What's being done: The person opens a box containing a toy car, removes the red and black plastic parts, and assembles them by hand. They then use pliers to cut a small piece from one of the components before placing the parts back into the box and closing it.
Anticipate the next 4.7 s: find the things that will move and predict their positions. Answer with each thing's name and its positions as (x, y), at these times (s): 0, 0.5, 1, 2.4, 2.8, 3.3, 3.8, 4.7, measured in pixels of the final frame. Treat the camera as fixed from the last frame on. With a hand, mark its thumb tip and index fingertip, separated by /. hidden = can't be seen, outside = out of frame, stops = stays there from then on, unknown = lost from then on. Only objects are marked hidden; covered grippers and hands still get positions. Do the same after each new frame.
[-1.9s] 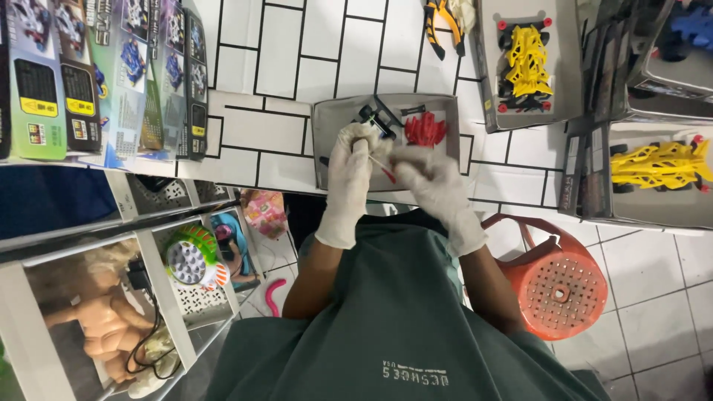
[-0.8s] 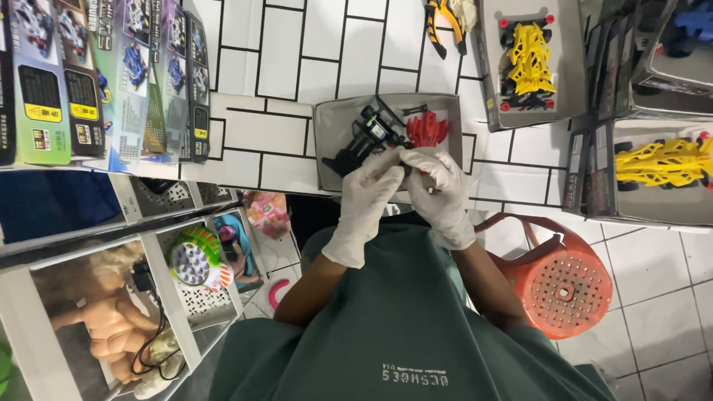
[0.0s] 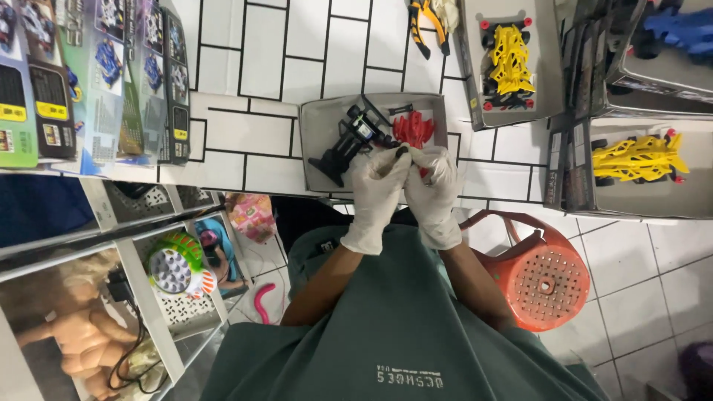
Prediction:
black toy car chassis: (351, 140) (351, 140) (356, 133) (351, 134) (341, 147) (364, 141) (359, 177) (406, 170)
small red screwdriver: (422, 172) hidden hidden hidden (397, 168) hidden hidden hidden
small silver toy motor: (363, 130) (363, 130) hidden hidden hidden (371, 124) (361, 163) hidden
left hand: (414, 155)/(412, 149) (339, 164)/(316, 145) (344, 159)/(335, 150) (332, 157)/(327, 163) (316, 160)/(312, 156) (347, 171)/(337, 144) (349, 157)/(351, 138) (293, 140)/(287, 141)
right hand: (412, 152)/(412, 154) (412, 164)/(391, 151) (341, 162)/(345, 151) (342, 157)/(340, 150) (374, 150)/(369, 147) (377, 139)/(382, 134) (356, 163)/(361, 150) (398, 136)/(401, 130)

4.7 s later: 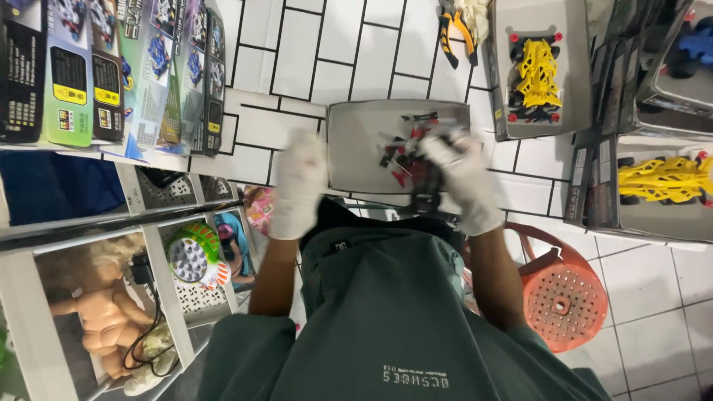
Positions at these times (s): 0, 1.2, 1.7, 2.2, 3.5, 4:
black toy car chassis: (430, 173) (418, 150) (405, 126) (410, 126) (433, 145) (433, 145)
left hand: (319, 139)/(314, 139) (392, 133)/(392, 126) (373, 153)/(361, 161) (361, 148)/(358, 146) (413, 142)/(408, 154) (402, 158)/(405, 175)
right hand: (422, 140)/(425, 135) (393, 127)/(393, 118) (388, 114)/(394, 111) (374, 142)/(392, 123) (402, 150)/(403, 141) (407, 161)/(404, 150)

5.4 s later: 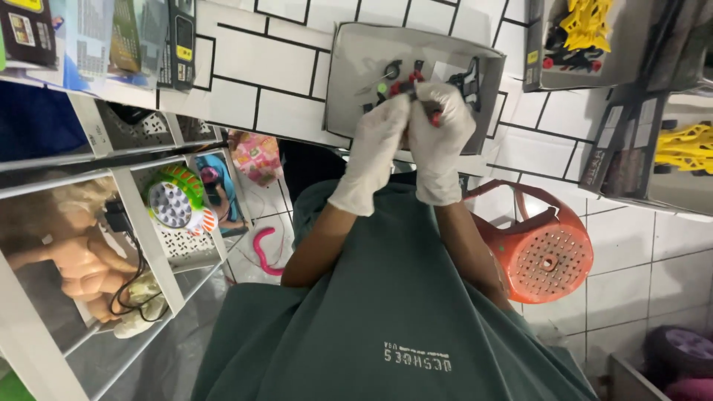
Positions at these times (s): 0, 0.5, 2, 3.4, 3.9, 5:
black toy car chassis: (455, 92) (455, 92) (427, 92) (409, 71) (381, 81) (372, 91)
small red screwdriver: (432, 114) hidden hidden hidden hidden (432, 94)
small silver toy motor: hidden hidden (411, 106) (421, 96) (403, 92) (486, 77)
left hand: (410, 100)/(422, 99) (402, 90)/(402, 74) (403, 109)/(388, 98) (423, 73)/(411, 80) (345, 96)/(360, 88) (372, 92)/(371, 82)
right hand: (420, 93)/(419, 91) (391, 107)/(394, 94) (429, 110)/(424, 94) (424, 100)/(445, 85) (403, 107)/(425, 71) (412, 112)/(401, 98)

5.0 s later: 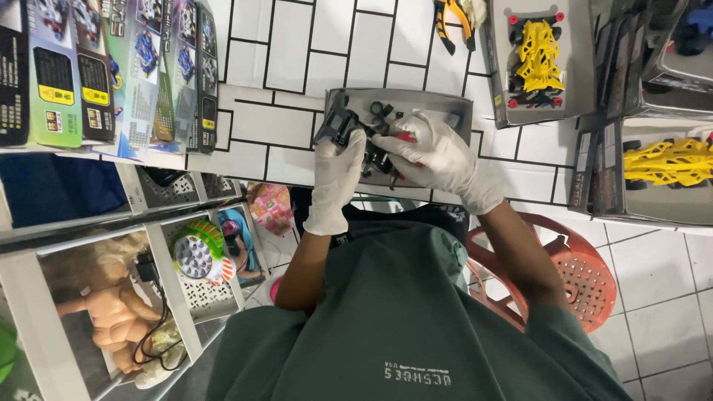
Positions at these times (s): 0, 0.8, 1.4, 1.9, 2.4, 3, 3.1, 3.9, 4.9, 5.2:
black toy car chassis: (356, 139) (365, 131) (367, 127) (360, 123) (357, 121) (379, 127) (377, 124) (353, 127) (400, 131) (418, 141)
small red screwdriver: (403, 137) (419, 169) (403, 138) (394, 125) hidden hidden hidden hidden hidden hidden
left hand: (360, 140)/(360, 133) (374, 125)/(369, 141) (375, 128)/(372, 137) (375, 128)/(375, 134) (372, 117)/(375, 125) (385, 126)/(389, 107) (383, 126)/(384, 103) (345, 125)/(338, 118) (396, 150)/(378, 125) (383, 160)/(380, 153)
right hand: (389, 153)/(378, 142) (422, 170)/(425, 167) (384, 159)/(383, 152) (388, 150)/(384, 151) (379, 144)/(381, 144) (435, 120)/(432, 118) (445, 123)/(442, 119) (422, 137)/(411, 130) (447, 133)/(452, 119) (471, 101)/(458, 96)

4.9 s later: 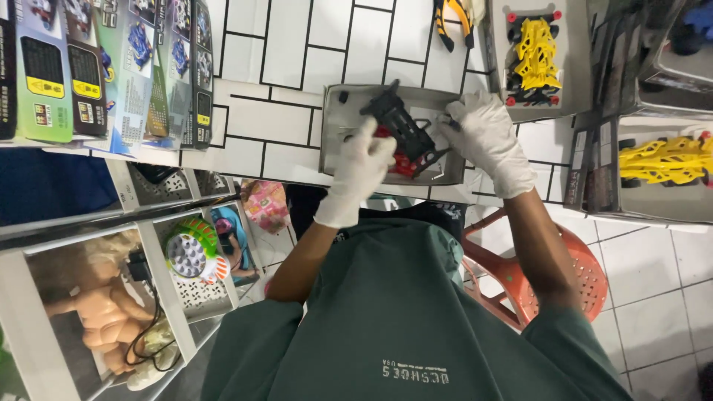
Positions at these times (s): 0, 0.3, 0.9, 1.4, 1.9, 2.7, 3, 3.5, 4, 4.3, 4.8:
yellow and black pliers: (450, 14) (450, 14) (450, 7) (481, 29) (521, 31) (443, 171) (445, 181) (453, 192) (456, 193) (456, 194) (468, 195)
small silver toy motor: (441, 123) (441, 123) (441, 123) (441, 123) (435, 123) (427, 124) (420, 143) (429, 162) (431, 164) (432, 167) (438, 172)
left hand: (397, 147)/(378, 122) (385, 157)/(381, 150) (419, 141)/(438, 111) (404, 110)/(410, 106) (442, 104)/(448, 110) (409, 136)/(414, 121) (421, 155)/(422, 138) (429, 175)/(425, 162) (426, 173)/(425, 166) (432, 177)/(427, 168) (439, 182)/(438, 176)
right hand: (448, 130)/(453, 116) (473, 98)/(459, 93) (447, 23)/(474, 26) (480, 46)/(487, 49) (493, 74)/(494, 44) (443, 198)/(442, 169) (437, 198)/(441, 183) (455, 227)/(456, 207) (469, 231)/(458, 207) (474, 238)/(461, 208) (478, 230)/(463, 208)

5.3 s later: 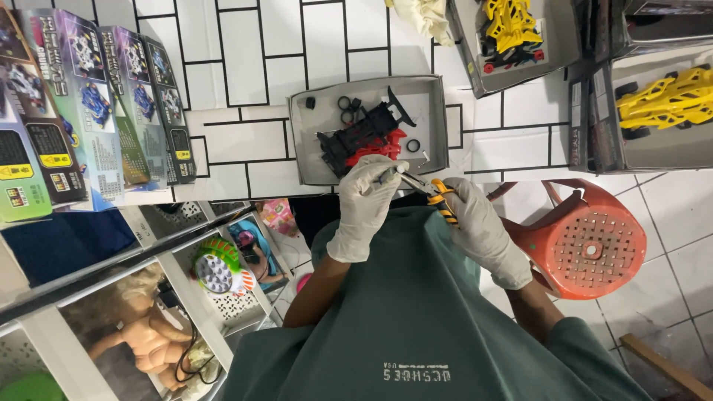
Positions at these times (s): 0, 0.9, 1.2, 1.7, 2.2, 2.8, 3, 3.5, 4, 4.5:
yellow and black pliers: (432, 193) (427, 188) (425, 188) (431, 186) (450, 173) (412, 16) (402, 12) (402, 20) stops
small silver toy motor: (390, 175) (397, 157) (396, 154) (401, 173) (407, 171) (415, 168) stops
left hand: (407, 171)/(405, 164) (406, 156)/(400, 148) (408, 151)/(399, 145) (419, 160)/(412, 155) (413, 151)/(411, 129) (319, 152)/(303, 134) (321, 159)/(297, 137) (333, 168)/(279, 152) (354, 184)/(284, 151) (350, 173)/(288, 153)
right hand: (449, 213)/(438, 202) (437, 212)/(421, 193) (432, 215)/(423, 194) (437, 204)/(432, 193) (438, 201)/(433, 193) (390, 25)/(425, 36) (396, 32)/(416, 30) (420, 104)/(410, 81) (424, 93)/(418, 72) (411, 93)/(398, 66)

